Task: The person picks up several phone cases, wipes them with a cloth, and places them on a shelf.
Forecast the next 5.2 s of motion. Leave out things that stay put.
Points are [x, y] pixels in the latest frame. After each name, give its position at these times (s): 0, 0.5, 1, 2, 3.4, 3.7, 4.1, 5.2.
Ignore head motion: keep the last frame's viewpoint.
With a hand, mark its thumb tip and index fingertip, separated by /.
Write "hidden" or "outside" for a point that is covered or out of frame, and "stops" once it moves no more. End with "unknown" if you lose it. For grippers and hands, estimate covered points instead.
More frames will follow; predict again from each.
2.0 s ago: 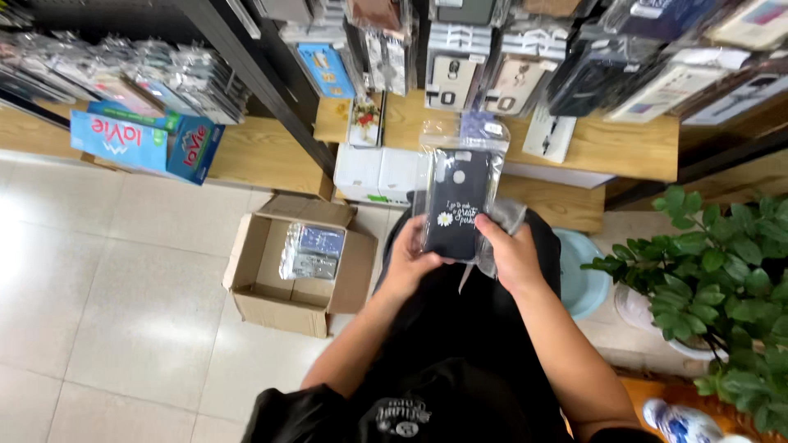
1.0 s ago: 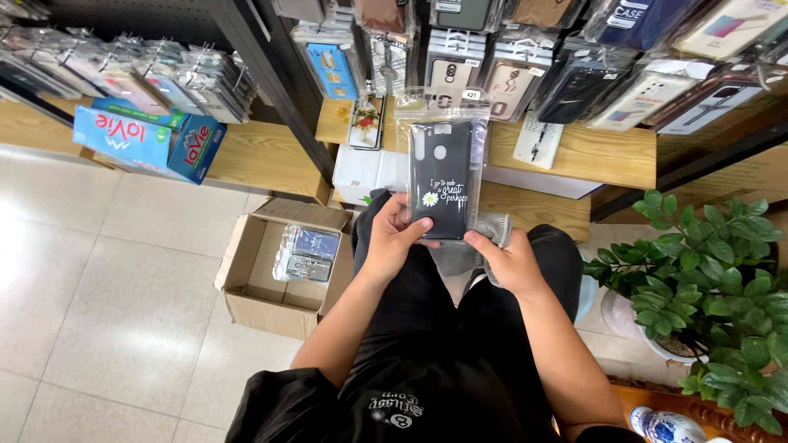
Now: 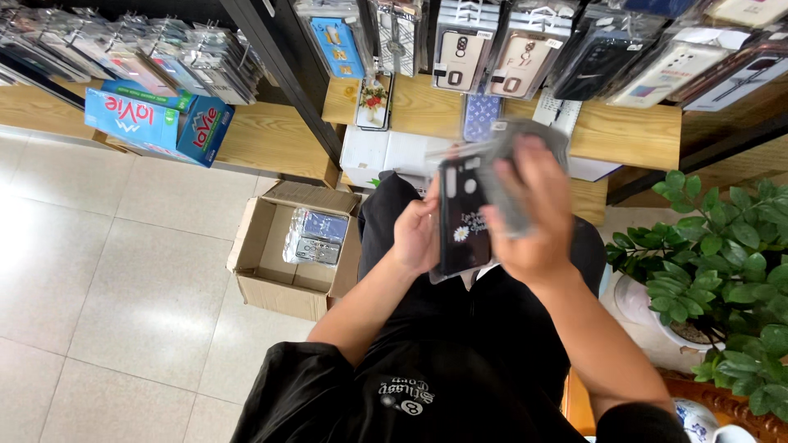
black daisy phone case in clear bag: [465, 212] [445, 186] [415, 175] [452, 181] [452, 216] [459, 247] [459, 241] [419, 221]
gray cleaning cloth: [517, 172] [450, 222] [488, 257] [453, 227] [457, 203] [465, 207] [516, 182] [524, 188]
left hand: [430, 202]/[450, 162] [394, 165]/[449, 155] [382, 156]/[396, 120] [414, 164]/[455, 160] [411, 191]/[454, 189] [444, 226]/[461, 183] [442, 230]/[452, 167] [401, 216]/[401, 144]
right hand: [493, 209]/[507, 159] [425, 270]/[410, 231] [506, 249]/[512, 255] [414, 271]/[411, 226] [420, 249]/[419, 202] [424, 257]/[419, 205] [512, 189]/[512, 165] [557, 173]/[544, 159]

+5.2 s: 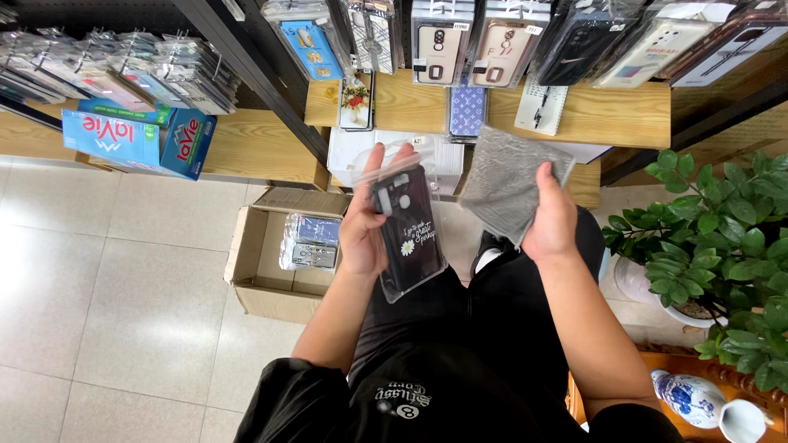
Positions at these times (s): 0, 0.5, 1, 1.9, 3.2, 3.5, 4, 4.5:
black daisy phone case in clear bag: [408, 226] [443, 252] [418, 231] [378, 184] [429, 191] [426, 195] [436, 180] [409, 162]
gray cleaning cloth: [512, 182] [459, 188] [500, 191] [470, 267] [481, 243] [513, 182] [438, 206] [434, 258]
left hand: [387, 223]/[382, 148] [421, 234]/[424, 180] [396, 217]/[404, 146] [345, 166]/[332, 100] [406, 222]/[412, 167] [414, 229]/[410, 158] [365, 187]/[429, 181] [393, 178]/[384, 128]
right hand: [545, 165]/[531, 151] [433, 225]/[427, 185] [510, 192]/[500, 207] [471, 265]/[466, 258] [473, 228]/[481, 230] [495, 187]/[495, 171] [399, 256]/[388, 217] [439, 278]/[431, 264]

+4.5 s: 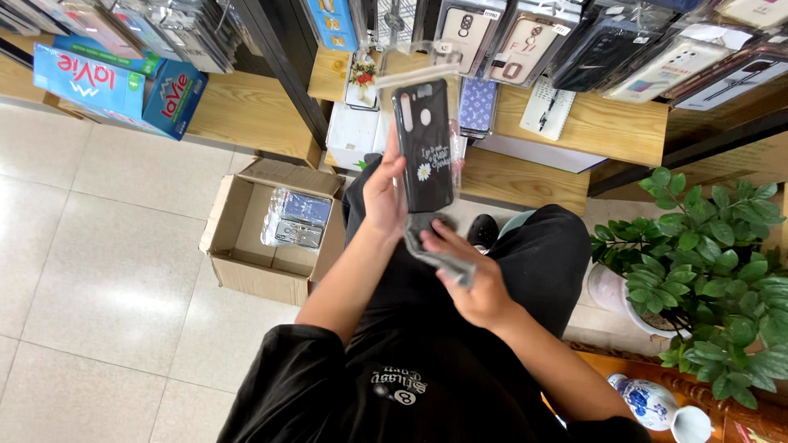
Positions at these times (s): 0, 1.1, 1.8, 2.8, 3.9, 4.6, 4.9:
black daisy phone case in clear bag: [425, 145] [454, 175] [447, 187] [390, 148] [409, 185] [425, 202] [438, 216]
gray cleaning cloth: [436, 246] [459, 235] [496, 147] [458, 214] [480, 228] [499, 181] [494, 204]
left hand: [408, 159]/[403, 107] [421, 180]/[433, 133] [437, 209]/[419, 144] [372, 168]/[341, 103] [391, 209]/[381, 121] [401, 217]/[392, 151] [413, 229]/[415, 159]
right hand: [439, 266]/[432, 252] [417, 267]/[412, 233] [485, 165]/[485, 129] [469, 197]/[473, 193] [485, 209]/[483, 208] [498, 163]/[494, 173] [470, 178]/[474, 180]

